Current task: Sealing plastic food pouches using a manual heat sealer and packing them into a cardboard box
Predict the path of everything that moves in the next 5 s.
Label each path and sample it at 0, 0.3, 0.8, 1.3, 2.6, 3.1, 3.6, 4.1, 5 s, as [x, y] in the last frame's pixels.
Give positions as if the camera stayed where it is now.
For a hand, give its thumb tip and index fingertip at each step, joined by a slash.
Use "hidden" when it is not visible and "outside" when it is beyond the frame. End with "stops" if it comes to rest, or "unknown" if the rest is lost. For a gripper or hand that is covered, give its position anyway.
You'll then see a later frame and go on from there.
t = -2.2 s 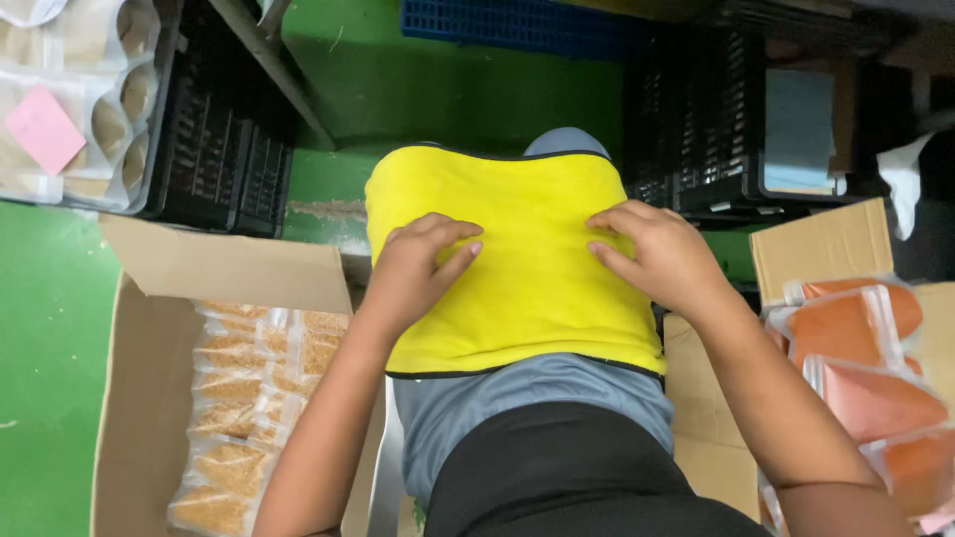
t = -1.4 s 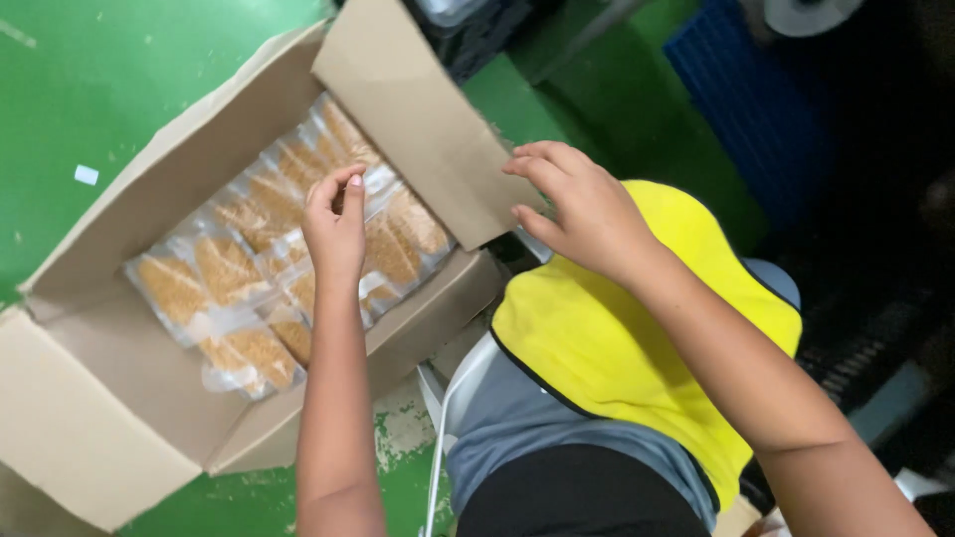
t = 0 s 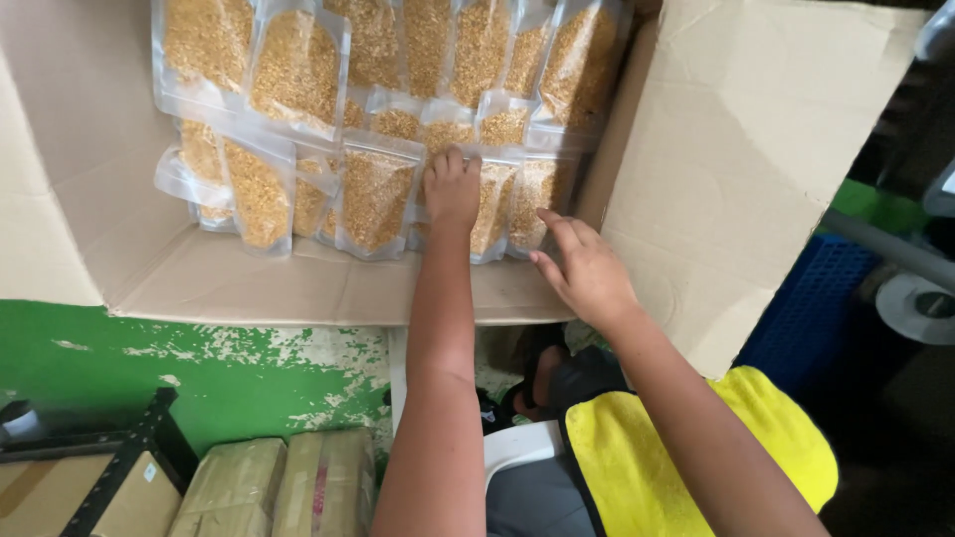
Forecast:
yellow cloth with black trim: [694, 455] [694, 455] [694, 455] [694, 455] [694, 455] [694, 455] [684, 511] outside outside
clear pouch of golden grains: [486, 209] [487, 204] [480, 214] [528, 234] outside [647, 530] outside outside outside
left hand: [472, 164]/[474, 162] [477, 154]/[478, 136] [480, 175]/[473, 182] [544, 255]/[524, 257] outside outside outside outside outside
right hand: [533, 256]/[540, 215] [535, 254]/[541, 210] [547, 265]/[550, 220] [575, 304]/[588, 250] outside outside outside outside outside

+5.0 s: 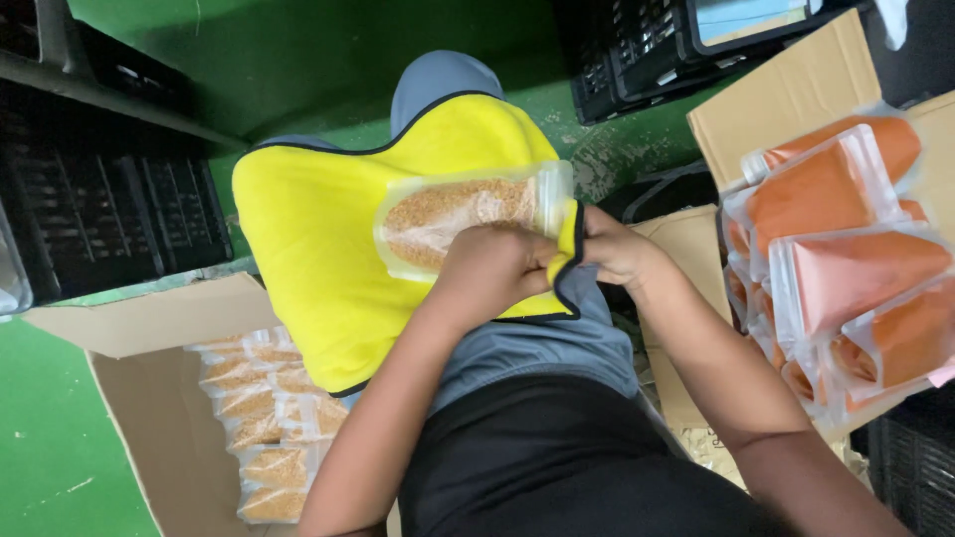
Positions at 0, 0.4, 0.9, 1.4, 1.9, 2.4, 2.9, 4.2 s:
left hand: [553, 275]/[536, 275] [560, 271]/[540, 274] [570, 261]/[553, 277] [542, 187]/[525, 190] [533, 177]/[519, 188] [536, 166]/[517, 186] [530, 150]/[518, 164] [535, 171]/[523, 184]
right hand: [552, 266]/[534, 231] [570, 228]/[556, 235] [579, 205]/[567, 198] [564, 204]/[556, 186] [555, 192]/[544, 170] [571, 190]/[556, 184] [539, 232]/[533, 200] [542, 172]/[538, 156]

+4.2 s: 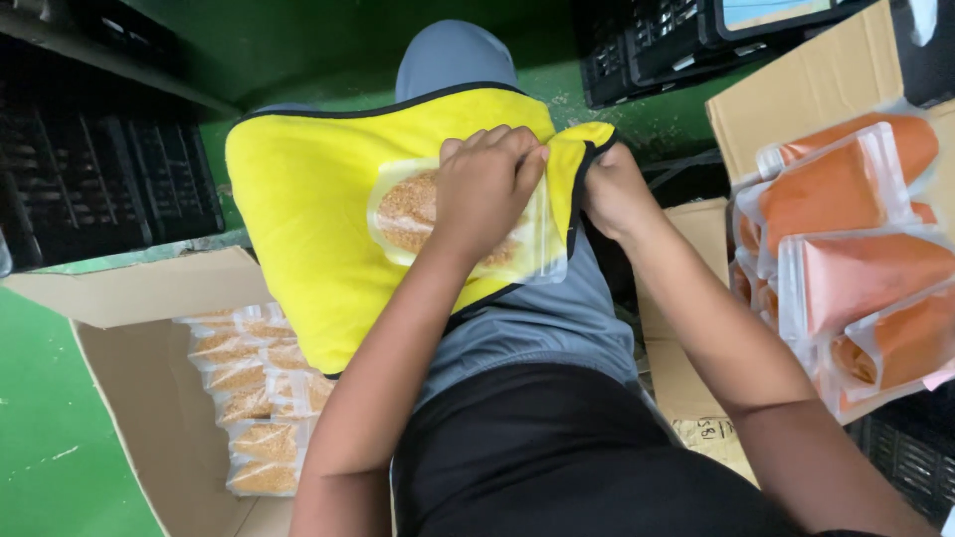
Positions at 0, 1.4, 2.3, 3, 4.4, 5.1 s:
yellow cloth with black trim: [380, 224] [449, 108] stops
left hand: [548, 153]/[534, 167] [481, 223]/[487, 222] [567, 81]/outside outside outside outside
right hand: [552, 155]/[549, 138] [544, 235]/[550, 213] unknown

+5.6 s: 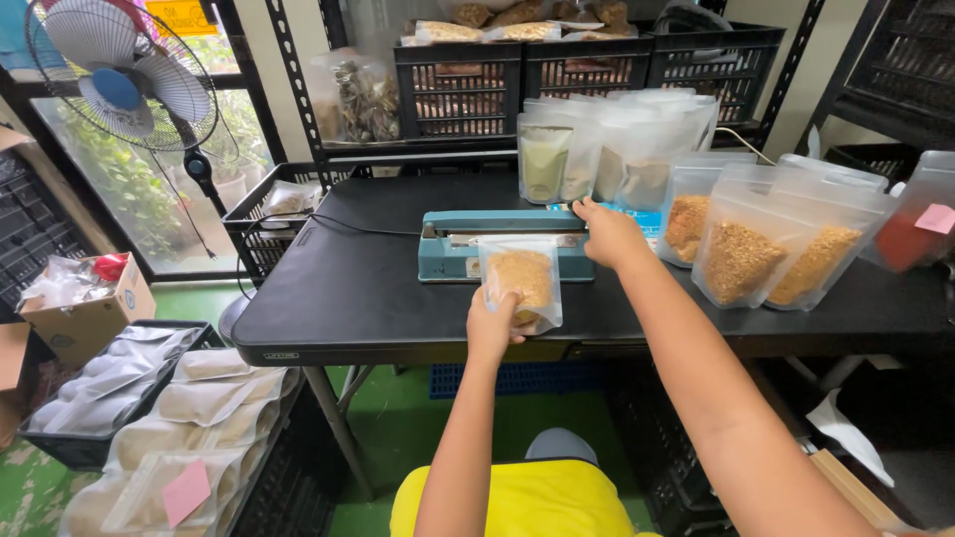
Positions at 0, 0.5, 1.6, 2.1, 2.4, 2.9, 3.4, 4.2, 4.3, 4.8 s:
clear pouch of golden grains: [521, 283] [520, 285] [523, 280] [630, 266] [687, 262] [703, 243] stops
left hand: [524, 293]/[491, 287] [523, 292]/[490, 287] [539, 309]/[498, 280] [648, 295]/[616, 259] [677, 307]/[652, 259] [740, 347]/[709, 278] [742, 334]/[694, 263] [615, 312]/[602, 264] [578, 314]/[562, 273] [345, 410]/[340, 401]
right hand: [597, 240]/[574, 205] [596, 240]/[575, 204] [573, 198]/[568, 161] [685, 201]/[682, 199] [724, 205]/[730, 203] [770, 272]/[905, 206] [735, 276]/[848, 222] [619, 305]/[646, 249] [580, 314]/[598, 258] [374, 415]/[352, 371]

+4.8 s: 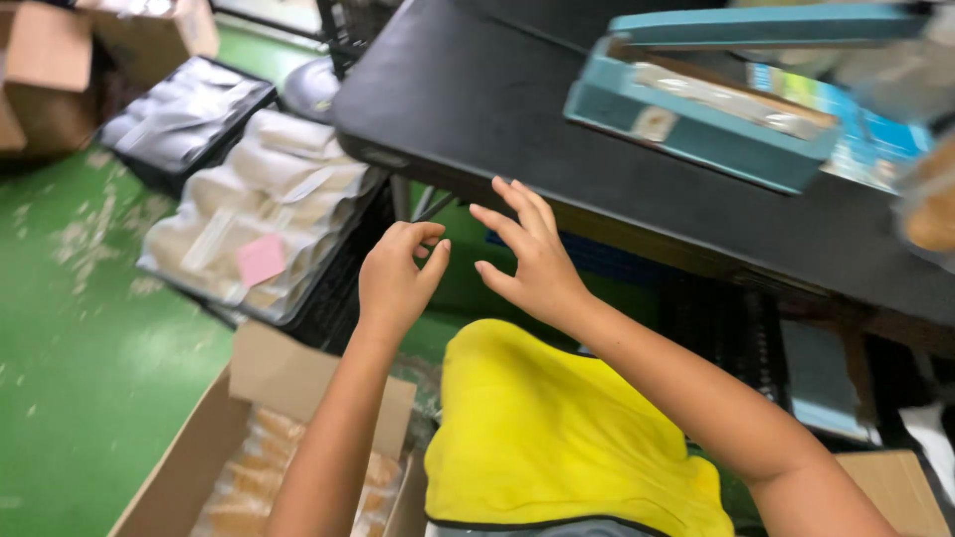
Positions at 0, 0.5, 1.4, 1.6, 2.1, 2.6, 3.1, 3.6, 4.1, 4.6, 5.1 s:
clear pouch of golden grains: hidden hidden outside outside outside outside [303, 532] [299, 436] [296, 429] stops
clear pouch of golden grains: hidden hidden [364, 462] [364, 462] [364, 462] [364, 462] [364, 462] [328, 466] [314, 472] stops
clear pouch of golden grains: hidden hidden outside outside outside outside outside outside outside outside [321, 530]
left hand: [446, 246]/[441, 234] [249, 364]/[245, 356] outside outside outside [276, 526]/[281, 535] [317, 478]/[330, 480] [245, 500]/[240, 494] outside outside outside
right hand: [479, 265]/[472, 208] [301, 385]/[267, 359] [327, 480]/[301, 474] [323, 497]/[296, 494] [338, 498]/[312, 498] [296, 527]/[260, 526] [274, 507]/[245, 495] [277, 444]/[258, 438] [302, 505]/[286, 505] [288, 482]/[270, 479] [281, 488]/[265, 487]

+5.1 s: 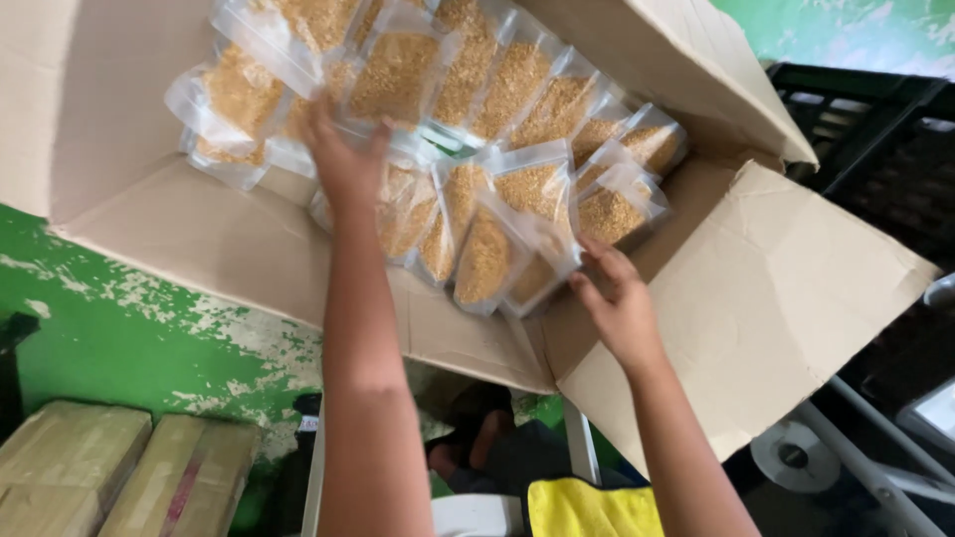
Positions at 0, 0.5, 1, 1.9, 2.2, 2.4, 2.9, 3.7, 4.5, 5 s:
yellow cloth with black trim: [594, 509] [594, 509] [594, 509] [594, 509] [594, 509] [594, 509] [594, 509] [594, 509] [551, 489] [549, 501]
clear pouch of golden grains: [298, 27] [321, 33] [398, 133] [447, 226] [447, 226] [447, 226] hidden hidden hidden hidden
clear pouch of golden grains: [395, 78] [414, 88] [490, 190] [563, 303] [665, 429] outside outside outside outside outside
left hand: [391, 117]/[320, 90] [382, 105]/[372, 62] [456, 234]/[438, 230] [529, 303]/[533, 294] [596, 405]/[606, 403] outside outside outside outside outside
right hand: [575, 275]/[578, 237] [568, 292]/[570, 258] [576, 364]/[580, 328] [603, 399]/[617, 362] [617, 449]/[688, 390] [685, 535]/[800, 499] outside outside outside outside

